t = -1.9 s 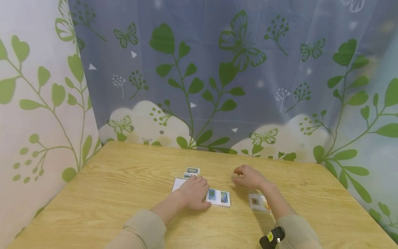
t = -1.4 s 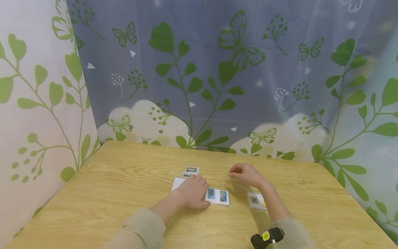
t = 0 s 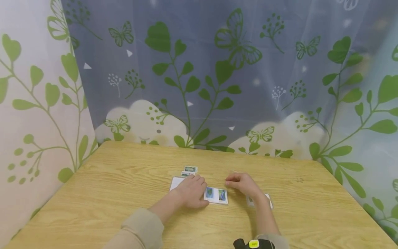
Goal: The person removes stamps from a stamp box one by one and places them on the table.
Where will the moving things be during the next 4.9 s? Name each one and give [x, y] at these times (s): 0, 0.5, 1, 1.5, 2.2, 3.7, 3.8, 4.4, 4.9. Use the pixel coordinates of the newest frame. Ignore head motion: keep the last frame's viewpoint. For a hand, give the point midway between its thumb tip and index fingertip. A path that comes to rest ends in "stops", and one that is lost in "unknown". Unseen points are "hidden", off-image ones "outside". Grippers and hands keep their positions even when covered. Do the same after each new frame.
blue-green landscape stamp: [222, 195] [222, 195] [222, 195] [222, 195] [224, 194] [225, 182] [225, 179] [220, 168] [215, 166]
right hand: [224, 178] [224, 186] [223, 188] [223, 188] [225, 188] [228, 179] [229, 176] [225, 167] [220, 165]

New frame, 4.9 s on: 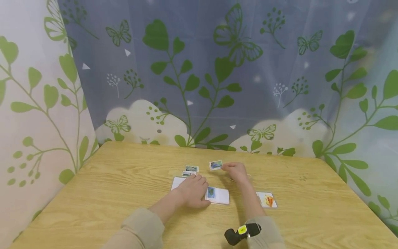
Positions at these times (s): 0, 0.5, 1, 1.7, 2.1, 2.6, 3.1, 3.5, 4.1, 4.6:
right hand: [221, 165] [219, 166] [219, 169] [218, 172] [218, 173] [218, 171] [219, 167] [218, 168] [214, 177] [213, 182]

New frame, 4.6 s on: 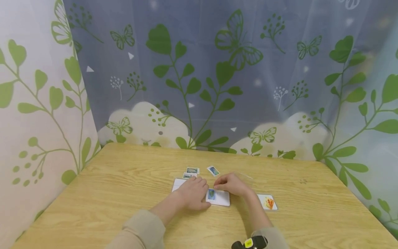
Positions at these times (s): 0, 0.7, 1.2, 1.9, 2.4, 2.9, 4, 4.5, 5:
blue landscape stamp: [211, 194] [211, 195] [212, 195] [212, 193] [216, 190] [221, 181] [214, 181] stops
right hand: [213, 184] [213, 188] [213, 188] [216, 186] [220, 183] [226, 177] [220, 179] stops

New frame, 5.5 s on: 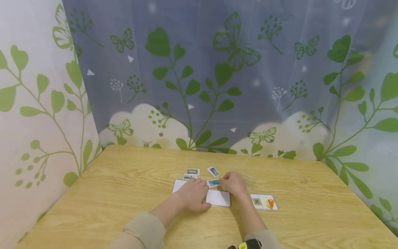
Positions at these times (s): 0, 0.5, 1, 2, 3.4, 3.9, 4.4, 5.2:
right hand: [220, 179] [225, 176] [235, 171] [242, 170] [240, 178] [240, 179] [240, 178] [236, 181]

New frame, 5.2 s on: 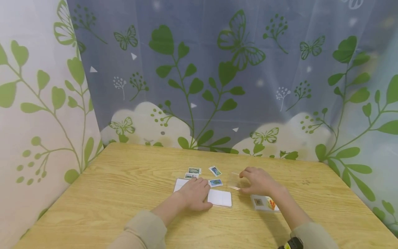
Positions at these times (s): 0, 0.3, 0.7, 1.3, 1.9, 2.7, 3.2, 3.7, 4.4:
clear plastic box lid: [238, 182] [236, 182] [235, 182] [231, 184] [226, 189] [222, 196] stops
right hand: [238, 181] [237, 181] [235, 180] [230, 182] [227, 186] [223, 192] stops

